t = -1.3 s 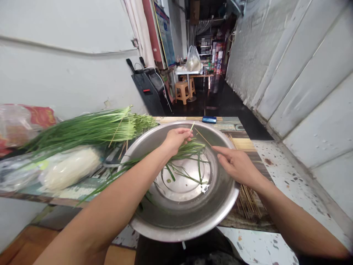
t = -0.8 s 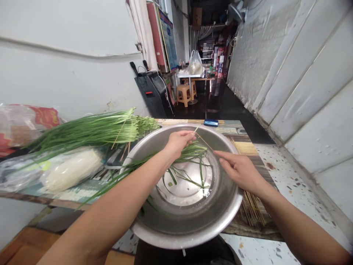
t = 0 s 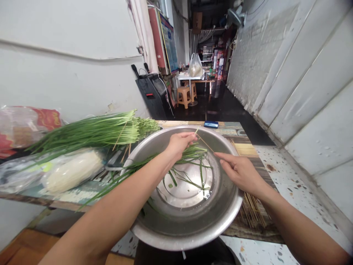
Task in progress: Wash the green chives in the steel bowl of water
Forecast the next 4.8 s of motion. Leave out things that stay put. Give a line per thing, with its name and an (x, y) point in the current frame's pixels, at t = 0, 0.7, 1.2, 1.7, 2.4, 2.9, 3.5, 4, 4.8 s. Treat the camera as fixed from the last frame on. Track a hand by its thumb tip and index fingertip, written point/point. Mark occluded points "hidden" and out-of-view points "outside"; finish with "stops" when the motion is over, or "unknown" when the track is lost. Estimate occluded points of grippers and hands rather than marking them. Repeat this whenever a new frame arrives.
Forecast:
thin bamboo skewer: (208, 146) (215, 147) (213, 157) (213, 154) (213, 154) (213, 153) (213, 153) stops
bunch of green chives: (154, 159) (183, 168) (183, 173) (185, 172) (185, 173) (184, 173) (184, 173) (185, 173) (184, 178)
left hand: (196, 136)/(196, 135) (204, 146)/(204, 147) (201, 153)/(201, 155) (200, 146)/(201, 145) (204, 144)/(204, 144) (202, 144)/(204, 144) (201, 144)/(203, 143) (202, 145)/(204, 143) (206, 153)/(207, 153)
right hand: (222, 161)/(213, 154) (222, 158)/(215, 157) (221, 165)/(220, 172) (221, 164)/(220, 171) (221, 163)/(219, 169) (221, 163)/(220, 170) (221, 163)/(221, 170) stops

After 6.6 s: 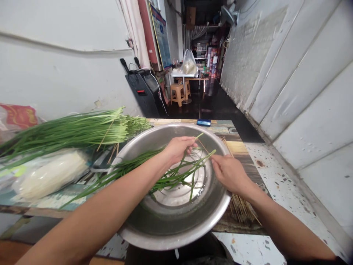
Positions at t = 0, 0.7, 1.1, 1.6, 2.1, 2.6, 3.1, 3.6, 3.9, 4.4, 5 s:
loose green chive stalks: (150, 156) (150, 156) (150, 156) (150, 156) (150, 156) (145, 164) (150, 152) (149, 156) (151, 154) stops
left hand: (194, 141)/(197, 139) (195, 142)/(198, 140) (195, 141)/(198, 138) (197, 143)/(200, 140) (183, 147)/(184, 143) (191, 156)/(190, 150) (183, 149)/(181, 137) (183, 148)/(182, 149) (175, 153)/(174, 154) (194, 141)/(195, 141) (196, 143)/(197, 142)

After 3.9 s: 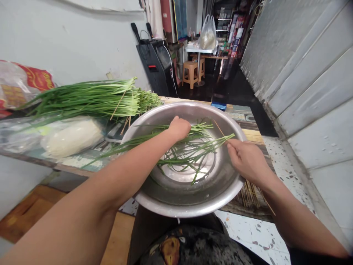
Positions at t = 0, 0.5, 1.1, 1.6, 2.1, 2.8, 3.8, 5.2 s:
left hand: (185, 134)/(185, 135) (208, 124)/(210, 123) (210, 125)/(212, 125) (210, 125)/(212, 124) (210, 125)/(212, 125) (210, 125)/(212, 124) (219, 134)/(222, 131) (196, 135)/(195, 136)

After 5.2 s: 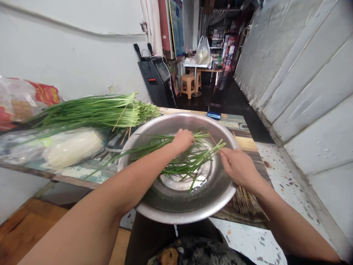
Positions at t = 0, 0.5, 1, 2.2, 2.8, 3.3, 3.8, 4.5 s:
left hand: (193, 143)/(192, 144) (195, 139)/(195, 143) (207, 134)/(208, 132) (207, 133)/(207, 132) (207, 133)/(208, 132) (212, 144)/(218, 143) (185, 139)/(186, 139) (200, 132)/(202, 131)

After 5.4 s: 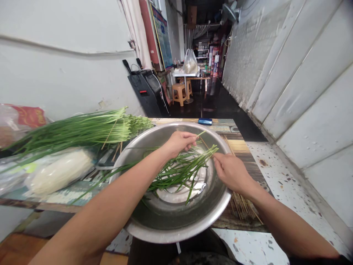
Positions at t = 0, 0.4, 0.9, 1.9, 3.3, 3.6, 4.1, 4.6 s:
left hand: (197, 139)/(199, 138) (197, 140)/(199, 138) (199, 141)/(200, 138) (184, 149)/(185, 147) (198, 138)/(199, 138) stops

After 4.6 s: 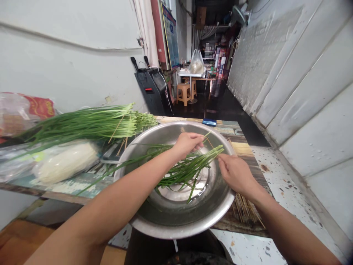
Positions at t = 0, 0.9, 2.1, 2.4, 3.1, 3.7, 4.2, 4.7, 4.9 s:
left hand: (204, 138)/(205, 139) (204, 139)/(205, 139) (196, 141)/(199, 140) unknown

